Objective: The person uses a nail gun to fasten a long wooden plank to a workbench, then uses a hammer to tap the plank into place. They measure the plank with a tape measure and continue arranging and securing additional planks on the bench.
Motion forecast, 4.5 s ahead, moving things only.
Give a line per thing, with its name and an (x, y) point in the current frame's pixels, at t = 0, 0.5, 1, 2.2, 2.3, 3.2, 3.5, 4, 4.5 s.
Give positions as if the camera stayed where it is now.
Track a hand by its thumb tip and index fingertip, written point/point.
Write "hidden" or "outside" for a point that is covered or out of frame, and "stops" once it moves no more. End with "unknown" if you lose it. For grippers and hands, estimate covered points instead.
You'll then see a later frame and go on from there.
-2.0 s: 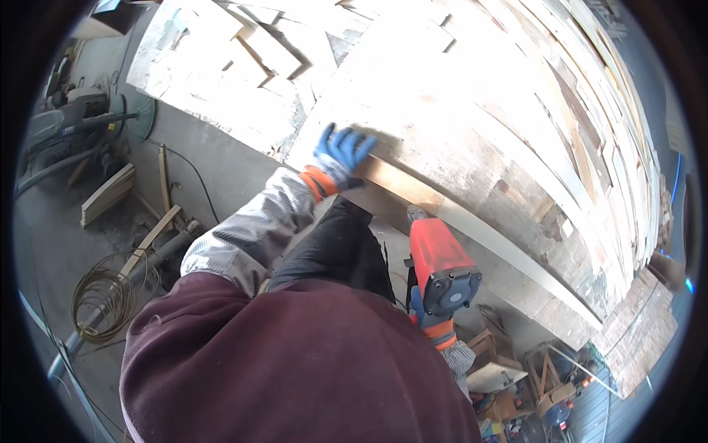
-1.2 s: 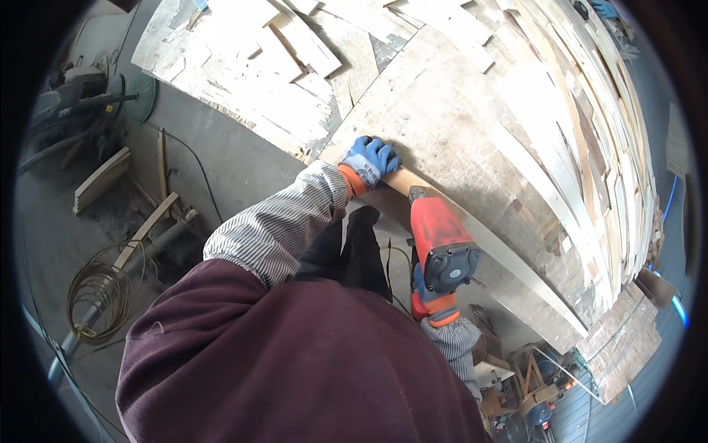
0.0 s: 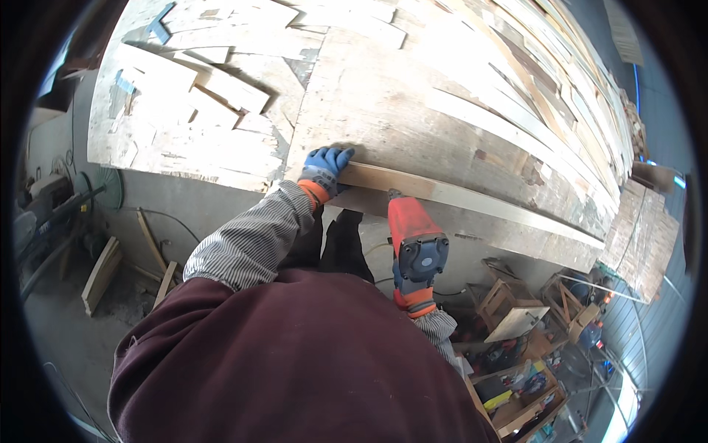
red nail gun: (415, 238) (413, 234) (411, 239) (502, 262) (497, 256) (471, 240) (517, 250) (511, 244) (538, 261)
long pale wooden plank: (459, 197) (467, 200) (486, 201) (473, 200) (470, 197) (472, 198) (476, 203) (482, 204) (518, 210)
left hand: (346, 187)/(350, 149) (339, 184)/(346, 153) (335, 181)/(342, 149) (387, 202)/(400, 160) (409, 204)/(421, 165) (416, 201)/(421, 172) (417, 201)/(427, 175) (414, 202)/(422, 174) (502, 218)/(510, 191)
right hand: (395, 267)/(398, 255) (392, 258)/(395, 243) (402, 257)/(405, 240) (485, 275)/(487, 267) (482, 269)/(486, 260) (463, 258)/(464, 245) (498, 263)/(503, 255) (499, 256)/(506, 241) (529, 271)/(531, 262)

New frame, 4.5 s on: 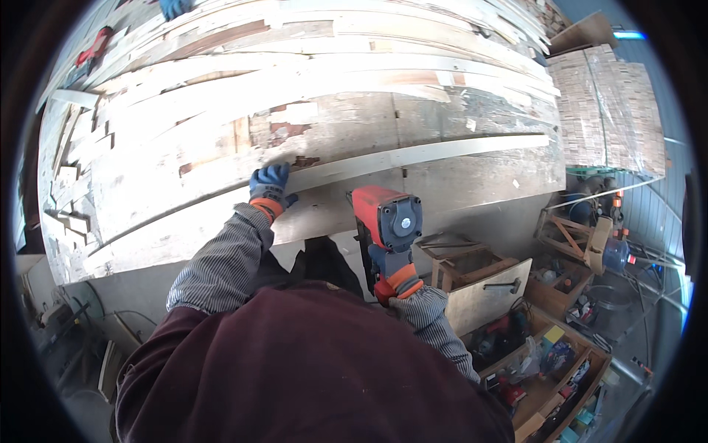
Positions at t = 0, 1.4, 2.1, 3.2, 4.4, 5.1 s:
red nail gun: (383, 224) (399, 254) (364, 217) (350, 219) (482, 176) (520, 164)
long pale wooden plank: (315, 177) (305, 190) (265, 189) (288, 200) (321, 188) (330, 187)
left hand: (296, 200)/(285, 164) (272, 211)/(270, 189) (284, 246)/(280, 216) (280, 221)/(273, 190) (265, 222)/(261, 194) (263, 221)/(260, 194)
right hand: (370, 245)/(369, 231) (385, 270)/(384, 258) (354, 247)/(354, 229) (335, 241)/(333, 222) (468, 183)/(468, 182) (513, 165)/(511, 167)

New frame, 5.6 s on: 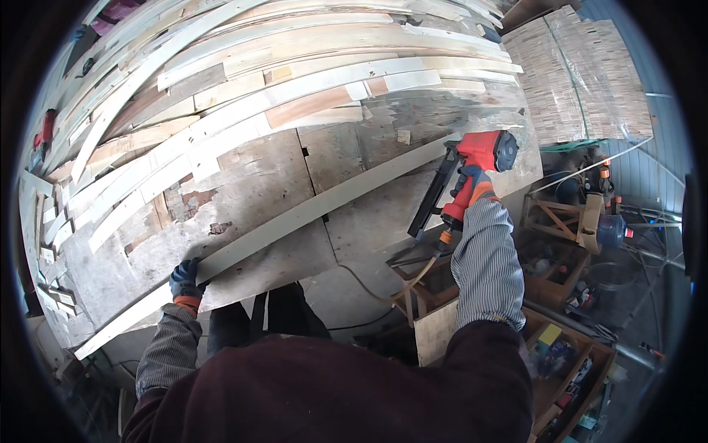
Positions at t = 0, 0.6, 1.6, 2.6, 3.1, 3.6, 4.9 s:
red nail gun: (471, 166) (355, 248) (201, 281) (165, 273) (160, 272) (116, 303) (93, 308)
long pale wooden plank: (260, 239) (203, 258) (159, 268) (141, 281) (138, 282) (114, 300) (100, 311)
left hand: (208, 282)/(197, 258) (250, 240)/(242, 216) (163, 261)/(163, 257) (132, 304)/(125, 291) (127, 299)/(121, 289) (109, 310)/(103, 306) (94, 318)/(93, 317)
right hand: (464, 166)/(461, 170) (345, 260)/(349, 266) (217, 313)/(220, 314) (178, 299)/(174, 289) (177, 294)/(181, 299) (131, 324)/(127, 317) (107, 326)/(106, 324)

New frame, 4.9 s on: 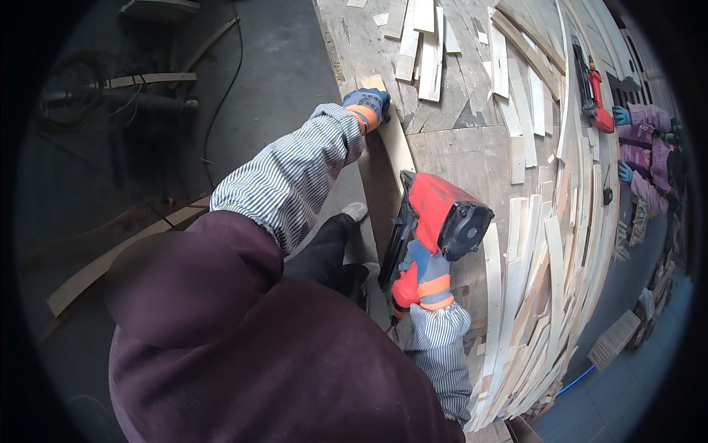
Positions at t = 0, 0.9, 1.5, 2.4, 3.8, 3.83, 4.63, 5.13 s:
red nail gun: (438, 221) (456, 367) (323, 395) (323, 413) (336, 435) stops
long pale wooden plank: (403, 166) (430, 280) (454, 279) (454, 279) (450, 283) (452, 283) (430, 293) (423, 297)
square-headed metal hammer: hidden hidden (344, 431) (344, 431) (344, 431) (344, 431) (341, 431) (375, 435)
left hand: (381, 116)/(380, 109) (374, 108)/(369, 97) (379, 252)/(400, 237) (424, 328)/(441, 326) (439, 375)/(456, 376) (440, 375)/(456, 377) (425, 388)/(440, 386) (428, 388)/(439, 383)
right hand: (411, 248)/(413, 242) (399, 350)/(403, 347) (298, 352)/(297, 350) (301, 376)/(301, 375) (326, 416)/(322, 414) (326, 417)/(322, 415) (340, 421)/(336, 421) (370, 421)/(369, 417)

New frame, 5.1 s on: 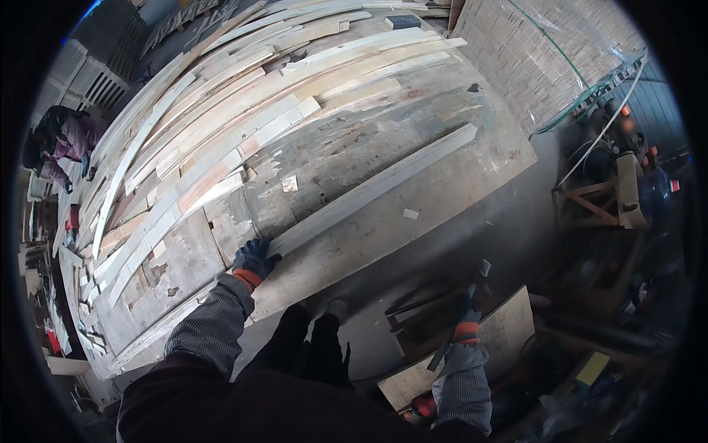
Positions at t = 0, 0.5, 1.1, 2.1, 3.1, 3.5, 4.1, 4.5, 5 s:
long pale wooden plank: (288, 241) (303, 251) (321, 250) (314, 248) (320, 251) stops
square-headed metal hammer: (470, 301) (458, 133) (453, 157) (453, 243) (486, 126) (461, 147) (468, 133) (429, 185) (415, 174)
left hand: (280, 257)/(269, 239) (286, 260)/(276, 238) (289, 262)/(279, 240) (300, 242)/(294, 214) (314, 241)/(301, 227) (313, 238)/(300, 227) stops
right hand: (466, 295)/(463, 294) (458, 155)/(449, 157) (449, 169)/(440, 180) (450, 250)/(437, 263) (488, 162)/(470, 170) (471, 174)/(462, 192) (480, 167)/(469, 181) (434, 204)/(431, 216) (433, 195)/(430, 206)

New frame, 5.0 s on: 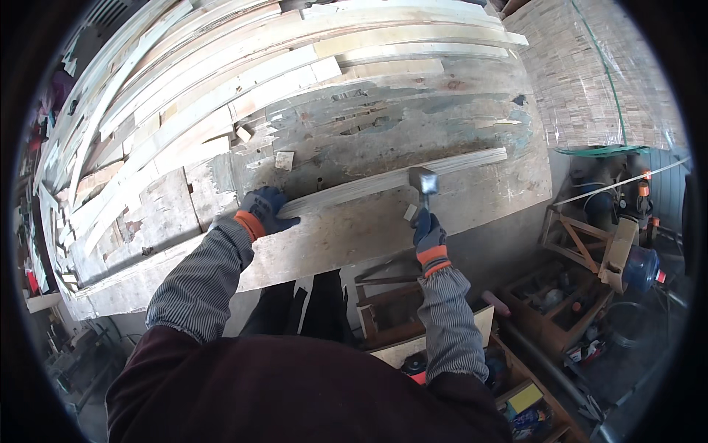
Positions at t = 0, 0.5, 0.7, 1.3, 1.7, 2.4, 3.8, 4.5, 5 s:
long pale wooden plank: (294, 207) (299, 202) (299, 206) (293, 205) (286, 218) (290, 216) (283, 230) (264, 228) (263, 230)
square-headed metal hammer: (424, 199) (601, 198) (493, 174) (420, 200) (430, 256) (391, 289) (393, 292) (422, 238) (432, 202)
left hand: (296, 217)/(282, 200) (292, 220)/(278, 203) (290, 224)/(277, 207) (293, 224)/(276, 209) (308, 230)/(292, 203) (307, 230)/(295, 206) (300, 235)/(290, 210) (264, 242)/(248, 224) (266, 247)/(249, 227)
right hand: (433, 207)/(425, 213) (582, 194)/(565, 171) (493, 176)/(474, 189) (418, 216)/(416, 221) (428, 264)/(410, 273) (388, 297)/(370, 306) (392, 294)/(374, 303) (408, 252)/(396, 253) (411, 216)/(405, 221)

